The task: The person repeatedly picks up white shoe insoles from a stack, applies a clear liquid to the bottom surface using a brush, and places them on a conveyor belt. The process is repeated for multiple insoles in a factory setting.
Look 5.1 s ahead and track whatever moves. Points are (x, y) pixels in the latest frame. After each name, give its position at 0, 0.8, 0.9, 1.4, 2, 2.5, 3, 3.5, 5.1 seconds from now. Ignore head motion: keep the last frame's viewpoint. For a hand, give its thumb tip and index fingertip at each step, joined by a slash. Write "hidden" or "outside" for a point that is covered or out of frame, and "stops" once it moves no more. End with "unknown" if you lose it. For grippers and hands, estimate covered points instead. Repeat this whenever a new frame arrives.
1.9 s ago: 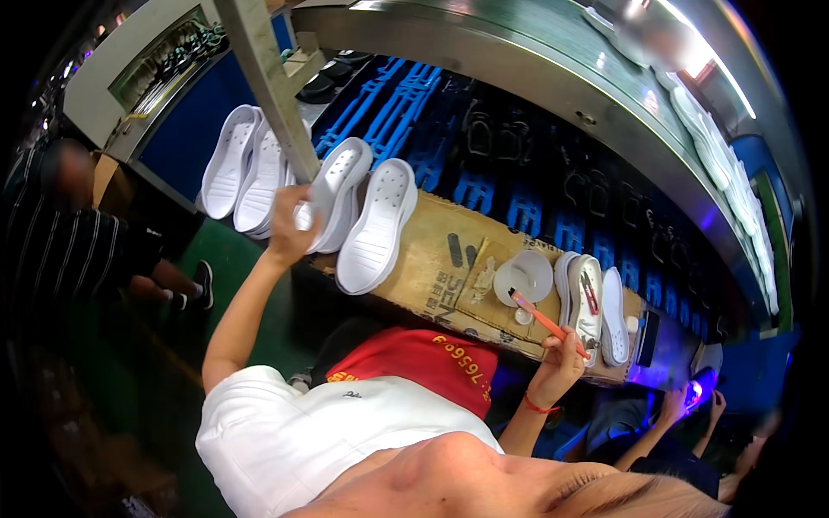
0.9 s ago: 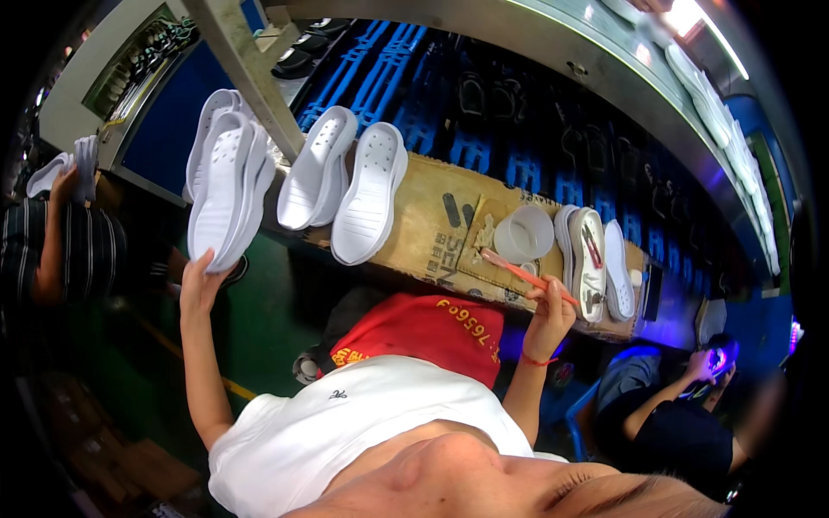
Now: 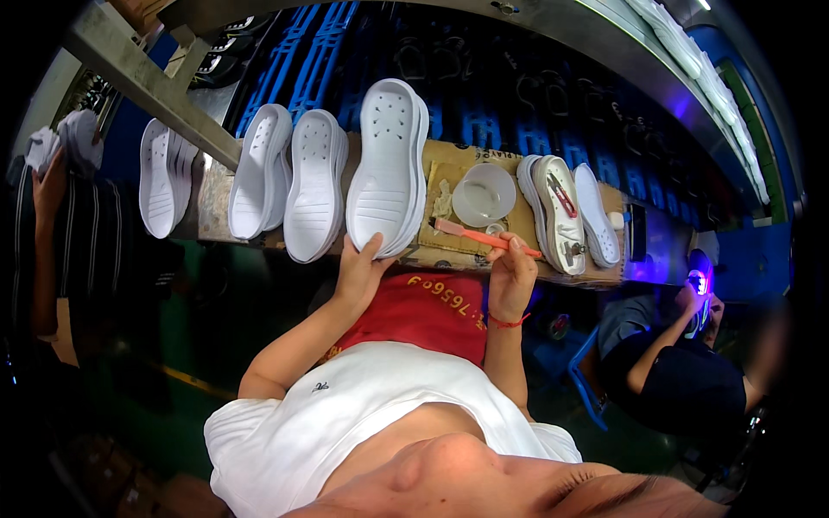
orange-handled brush: (486, 238) (503, 250) (505, 249) (519, 197) (525, 191) (469, 163) (523, 193) (522, 211) (591, 281)
white shoe sole: (258, 171) (257, 178) (258, 177) (301, 143) (383, 196) (412, 238) (422, 205) (377, 201) (563, 89)
white shoe sole: (383, 166) (405, 168) stops
left hand: (382, 236)/(370, 214) (258, 173)/(269, 169) (262, 175)/(271, 172) (256, 134)/(269, 108) (338, 203)/(396, 192) (368, 232)/(419, 237) (386, 222)/(419, 201) (413, 227)/(413, 172) (574, 136)/(586, 118)
right hand: (517, 242)/(501, 233) (531, 254)/(517, 245) (533, 254)/(518, 244) (539, 199)/(532, 196) (550, 184)/(536, 185) (478, 162)/(469, 157) (543, 198)/(534, 192) (543, 209)/(534, 204) (611, 307)/(594, 288)

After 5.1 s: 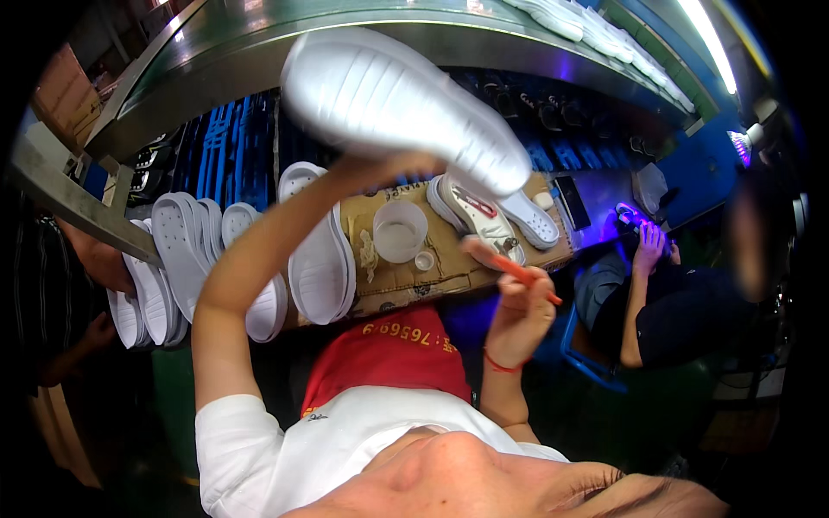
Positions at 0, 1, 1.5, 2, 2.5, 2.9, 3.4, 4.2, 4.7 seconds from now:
orange-handled brush: (510, 267) (427, 210) (430, 223) (382, 189) (425, 178) (408, 254) (378, 264) (421, 236) (428, 252)
white shoe sole: (316, 243) (307, 249) (288, 251) (326, 290) (334, 283) (312, 237) (282, 280) (291, 279) (294, 187)
left hand: (434, 146)/(444, 123) (290, 227)/(319, 214) (271, 295)/(283, 266) (286, 294)/(336, 302) (296, 288)/(349, 286) (313, 283)/(330, 250) (322, 298)/(292, 244) (340, 291)/(307, 239) (334, 222)/(346, 157)
right hand: (542, 282)/(516, 273) (435, 201)/(432, 205) (439, 208)/(434, 212) (391, 182)/(383, 184) (440, 174)/(433, 171) (423, 254)/(412, 252) (399, 257)/(386, 259) (439, 230)/(430, 230) (483, 258)/(455, 247)

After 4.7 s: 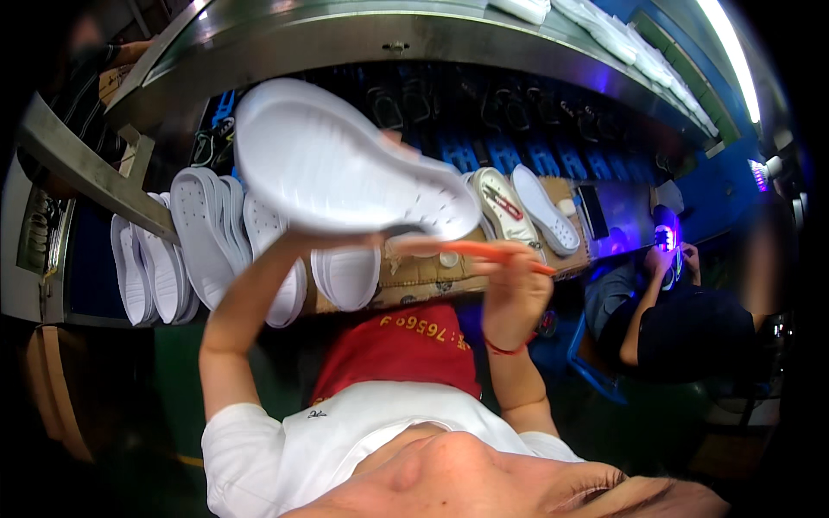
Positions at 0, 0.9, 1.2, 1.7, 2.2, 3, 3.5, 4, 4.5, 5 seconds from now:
orange-handled brush: (471, 250) (462, 214) (450, 204) (469, 208) (382, 213) (443, 252) (366, 275) (427, 199) (391, 275) (494, 236)
white shoe sole: (346, 265) (348, 231) (356, 221) (328, 257) (368, 280) (332, 221) (315, 265) (311, 254) (328, 259) hidden
left hand: (382, 209)/(399, 145) (343, 208)/(375, 213) (318, 210)/(351, 178) (287, 277)/(329, 261) (322, 276)/(371, 288) (332, 271)/(345, 230) (357, 285)/(331, 223) (357, 278)/(332, 227) (360, 284)/(348, 221) outside
right hand: (524, 262)/(498, 248) (474, 204)/(469, 208) (450, 197)/(452, 201) (491, 194)/(477, 199) (396, 212)/(387, 209) (458, 249)/(448, 247) (391, 259)/(376, 257) (450, 196)/(438, 194) (418, 265)/(401, 262) (544, 249)/(522, 235)

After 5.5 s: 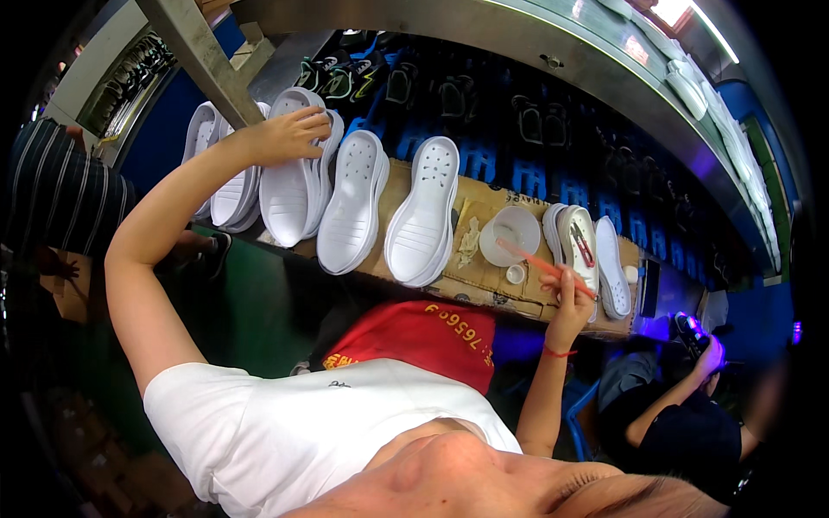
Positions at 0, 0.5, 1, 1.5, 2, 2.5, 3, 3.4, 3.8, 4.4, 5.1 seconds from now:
orange-handled brush: (547, 268) (534, 225) (541, 224) (509, 181) (515, 267) (515, 248) (492, 188) (522, 254) (625, 298) (560, 275) (536, 225)
white shoe sole: (290, 171) (400, 156) (432, 233) (447, 250) (457, 199) (427, 230) (422, 221) (443, 240) (603, 118) hidden hidden
white shoe sole: hidden (322, 161) (322, 161) (322, 161) (322, 161) (322, 161) (322, 161) (322, 161) (322, 161) (301, 169) (355, 161)
left hand: (299, 147)/(317, 147) (342, 150)/(350, 125) (388, 231)/(428, 246) (404, 240)/(444, 269) (424, 226)/(450, 216) (439, 253)/(436, 186) (440, 249)/(433, 191) (452, 260)/(455, 200) (597, 152)/(615, 130) (327, 140)/(369, 136) (317, 128)/(327, 117)
right hand: (569, 272)/(558, 265) (538, 219)/(536, 223) (570, 217)/(554, 216) (524, 187)/(516, 180) (536, 264)/(527, 258) (533, 249)/(522, 243) (512, 192)/(501, 183) (546, 253)/(530, 252) (640, 339)/(630, 315) (583, 286)/(570, 275) (544, 221)/(542, 224)

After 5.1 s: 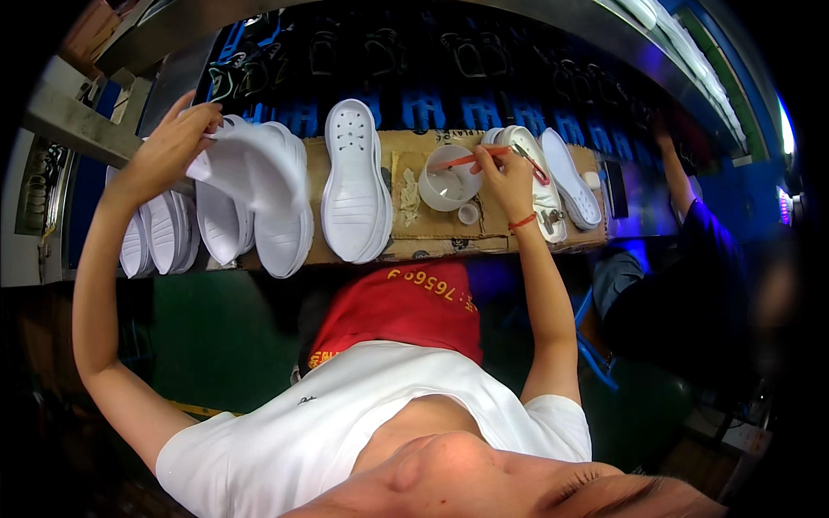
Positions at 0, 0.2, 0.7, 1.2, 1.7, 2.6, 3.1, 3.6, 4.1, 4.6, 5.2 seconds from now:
orange-handled brush: (471, 158) (464, 167) (464, 134) (463, 101) (449, 214) (365, 154) (469, 198) (563, 213) (506, 212) (469, 160) (472, 158)
white shoe sole: (249, 166) (285, 152) (357, 205) (373, 221) (362, 166) (339, 211) (355, 227) outside hidden hidden hidden
white shoe sole: (351, 180) (351, 180) (351, 180) (351, 180) (351, 180) (351, 180) (351, 180) (351, 180) (351, 180) (356, 179) (351, 223)
left hand: (210, 145)/(215, 129) (260, 183)/(263, 149) (313, 219)/(362, 219) (326, 219)/(387, 231) (344, 203)/(369, 176) (375, 225)/(348, 160) (385, 228)/(361, 168) (450, 26)/outside (359, 116)/(417, 116) (309, 170)/(340, 131) (307, 230)/(355, 225)
right hand: (479, 151)/(478, 155) (474, 159)/(474, 163) (496, 122)/(477, 124) (478, 102)/(468, 100) (468, 203)/(458, 203) (401, 147)/(386, 145) (492, 193)/(477, 194) (596, 242)/(578, 220) (538, 217)/(520, 211) (479, 151)/(476, 155) (504, 145)/(486, 148)

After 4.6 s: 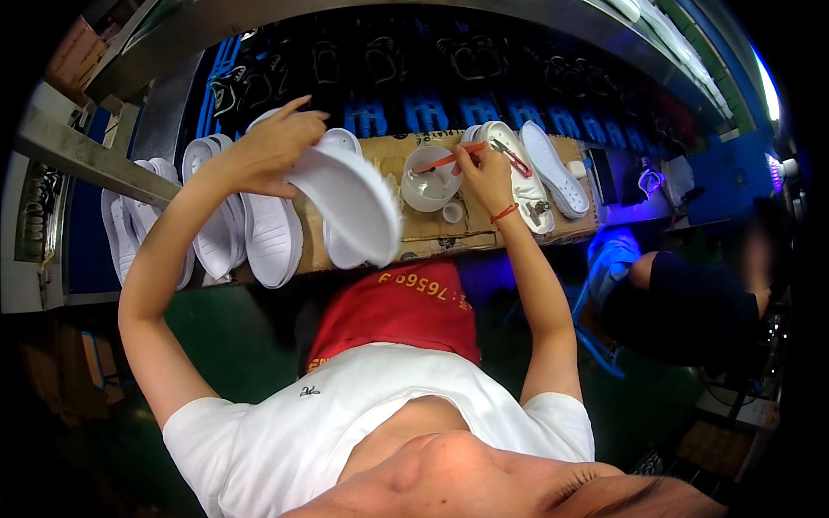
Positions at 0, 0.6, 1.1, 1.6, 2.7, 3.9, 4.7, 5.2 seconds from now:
orange-handled brush: (448, 159) (449, 157) (403, 146) (457, 176) (471, 138) (441, 181) (431, 152) (377, 232)
white shoe sole: (337, 188) (335, 229) (371, 233) (357, 215) (365, 220) (292, 220) (297, 218) (301, 209)
left hand: (291, 183)/(318, 142) (293, 240)/(340, 233) (309, 237)/(372, 246) (313, 236)/(369, 222) (329, 234)/(377, 221) (353, 235)/(325, 179) (356, 236)/(327, 183) (335, 229)/(346, 162)
right hand: (456, 150)/(456, 154) (479, 141)/(462, 145) (421, 140)/(412, 142) (474, 177)/(462, 174) (490, 137)/(481, 132) (457, 174)/(448, 174) (449, 146)/(439, 146) (421, 214)/(402, 214)

